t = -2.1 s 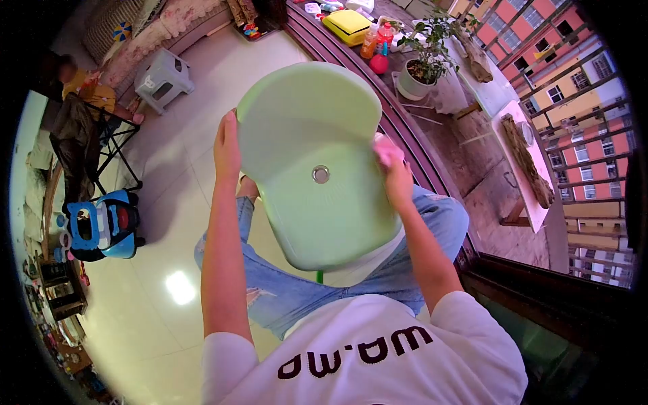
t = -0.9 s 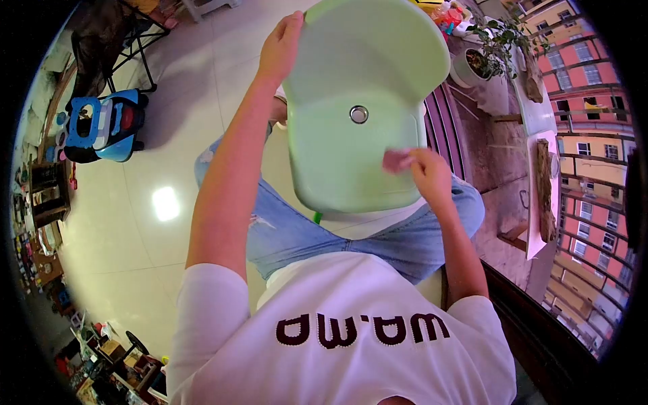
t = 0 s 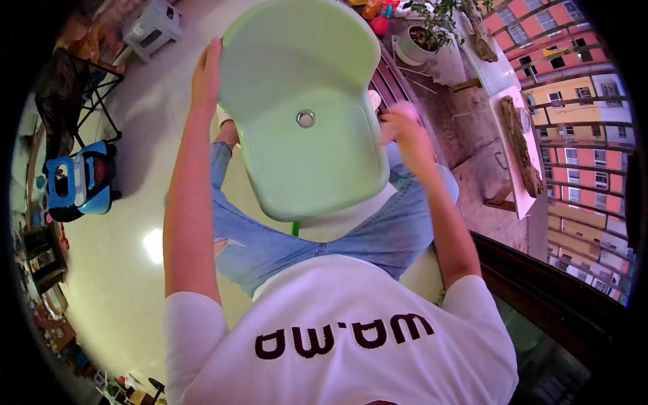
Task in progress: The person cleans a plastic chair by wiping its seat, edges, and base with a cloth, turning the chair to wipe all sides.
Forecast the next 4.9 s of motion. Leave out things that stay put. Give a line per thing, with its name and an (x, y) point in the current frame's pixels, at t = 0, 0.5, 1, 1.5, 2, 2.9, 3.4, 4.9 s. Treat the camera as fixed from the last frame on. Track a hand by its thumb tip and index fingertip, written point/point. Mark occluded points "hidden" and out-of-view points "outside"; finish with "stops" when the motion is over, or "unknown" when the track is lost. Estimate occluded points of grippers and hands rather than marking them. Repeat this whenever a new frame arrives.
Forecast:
pink cleaning cloth: (393, 122) (292, 132) (348, 159) (316, 116) (327, 172) (330, 176) (322, 116) (313, 179)
left hand: (214, 39)/(220, 42) (215, 40)/(218, 44) (243, 107)/(213, 94) (289, 186)/(276, 162) (288, 181)/(270, 157) (284, 181)/(261, 158) (286, 184)/(267, 161) (274, 175)/(252, 160)
right hand: (393, 130)/(387, 119) (280, 153)/(274, 137) (338, 176)/(335, 156) (305, 129)/(299, 113) (317, 197)/(312, 180) (321, 202)/(318, 183) (314, 127)/(309, 111) (301, 209)/(294, 189)

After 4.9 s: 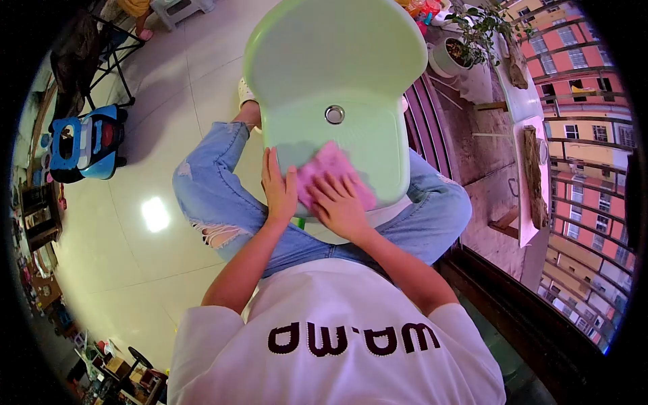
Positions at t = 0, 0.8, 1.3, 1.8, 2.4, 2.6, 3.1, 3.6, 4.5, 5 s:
light green plastic chair: (334, 106) (335, 105) (334, 104) (335, 104) (314, 108) (290, 106) (276, 123) (262, 121) (263, 110) (265, 111)
pink cleaning cloth: (333, 178) (364, 177) (367, 123) (384, 162) (388, 144) (371, 142) (326, 147) (366, 140) (313, 112) (330, 170)
left hand: (294, 169)/(273, 149) (293, 169)/(275, 150) (302, 178)/(293, 154) (303, 176)/(294, 151) (322, 183)/(315, 158) (300, 174)/(286, 150) (270, 159)/(270, 135) (262, 151)/(268, 129) (314, 160)/(281, 126) (240, 93)/(230, 61)
right hand: (316, 207)/(312, 186) (350, 196)/(348, 178) (354, 133)/(353, 117) (378, 174)/(376, 160) (387, 132)/(375, 141) (372, 127)/(360, 130) (330, 123)/(330, 133) (369, 153)/(374, 137) (297, 124)/(298, 89) (320, 182)/(320, 150)

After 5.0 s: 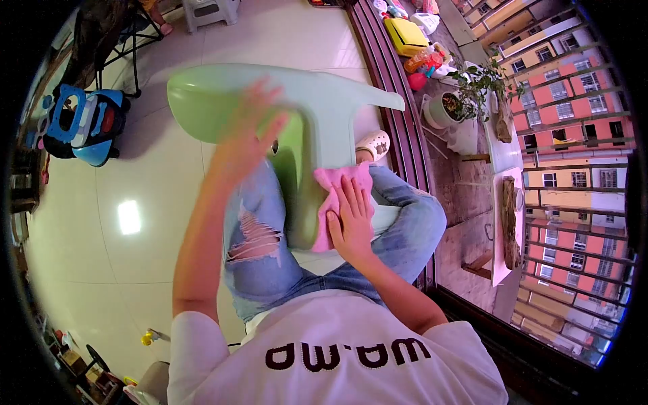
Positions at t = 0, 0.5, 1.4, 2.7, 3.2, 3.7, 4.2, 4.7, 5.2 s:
pink cleaning cloth: (341, 202) (327, 157) (334, 172) (329, 90) (372, 95) (318, 86) (344, 200) (325, 145) (326, 151)
left hand: (283, 118)/(277, 85) (241, 106)/(245, 61) (244, 104)/(252, 64) (321, 158)/(303, 133) unknown
right hand: (330, 212)/(335, 184) (312, 161)/(320, 132) (319, 177)/(325, 146) (312, 74)/(320, 67) (373, 87)/(374, 90) (300, 69)/(302, 69) (326, 215)/(337, 183) (308, 152)/(319, 123) (315, 158)/(328, 130)

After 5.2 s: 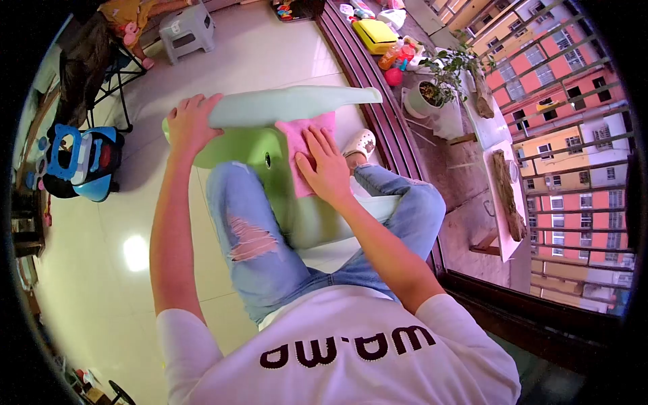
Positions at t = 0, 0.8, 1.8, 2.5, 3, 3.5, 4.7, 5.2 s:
light green plastic chair: (289, 152) (309, 149) (319, 135) (327, 134) stops
pink cleaning cloth: (309, 150) (344, 154) (351, 113) (357, 127) (348, 189) (360, 111) (358, 101) (343, 202)
left hand: (215, 133)/(217, 94) (255, 109)/(268, 69) (306, 147)/(315, 142) (296, 150)/(318, 143) (288, 154)/(313, 147) (299, 157)/(323, 148) (310, 157)/(322, 145) (298, 153)/(321, 144)
right hand: (299, 158)/(308, 131) (334, 158)/(345, 134) (339, 111)/(345, 91) (346, 119)/(352, 102) (333, 206)/(339, 179) (347, 104)/(354, 88) (349, 91)/(352, 81) (331, 225)/(334, 199)

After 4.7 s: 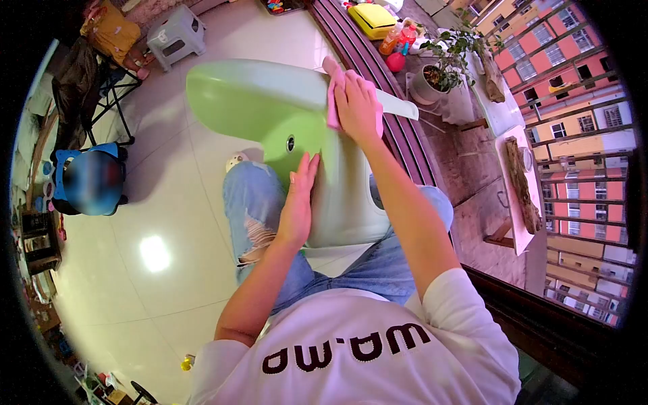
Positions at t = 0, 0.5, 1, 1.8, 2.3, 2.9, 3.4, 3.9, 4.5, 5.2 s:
light green plastic chair: (310, 140) (314, 140) (315, 136) (302, 135) (298, 139) (295, 139) (294, 143) (299, 140) stops
pink cleaning cloth: (349, 98) (337, 212) (351, 98) (342, 113) (334, 160) (317, 147) (318, 212) (324, 143) (434, 108) (335, 131)
left hand: (294, 171)/(310, 153) (282, 167)/(309, 152) (296, 171)/(312, 153) (293, 172)/(309, 154) (287, 174)/(299, 156) (279, 172)/(287, 152) (256, 179)/(263, 153) (283, 179)/(293, 158) (316, 188)/(311, 165) (273, 178)/(290, 161)
right hand: (338, 89)/(342, 76) (325, 237)/(327, 210) (336, 85)/(341, 72) (331, 109)/(334, 91) (325, 178)/(323, 154) (305, 149)/(301, 139) (313, 221)/(309, 208) (328, 141)/(327, 121) (438, 103)/(440, 104) (316, 152)/(307, 132)

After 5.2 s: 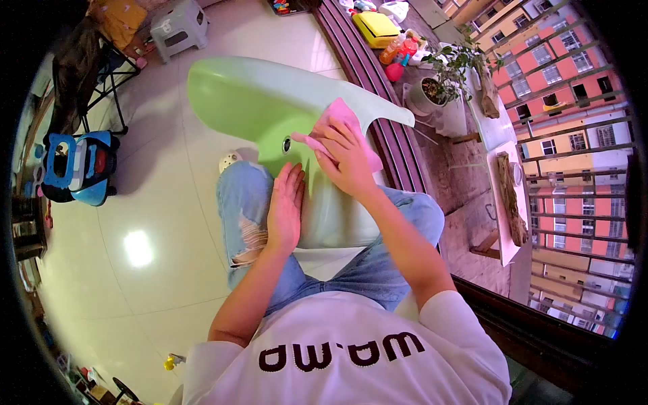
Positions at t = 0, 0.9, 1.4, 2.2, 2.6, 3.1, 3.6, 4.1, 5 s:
light green plastic chair: (306, 143) (307, 141) (310, 142) (312, 141) (318, 137) (316, 139) stops
pink cleaning cloth: (339, 137) (317, 177) (383, 99) (341, 169) (354, 93) (423, 135) (352, 155) (408, 199) (368, 92)
left hand: (275, 179)/(291, 164) (268, 179)/(287, 165) (277, 178)/(289, 164) (303, 197)/(291, 164) (330, 202)/(309, 166) (329, 204)/(311, 167) (325, 201)/(309, 168) (290, 184)/(297, 163) (309, 194)/(306, 166)
right hand: (319, 156)/(312, 136) (301, 205)/(296, 186) (386, 108)/(388, 102) (323, 182)/(327, 155) (353, 83)/(356, 81) (428, 126)/(428, 127) (355, 168)/(360, 165) (427, 201)/(419, 198) (369, 91)/(370, 92)

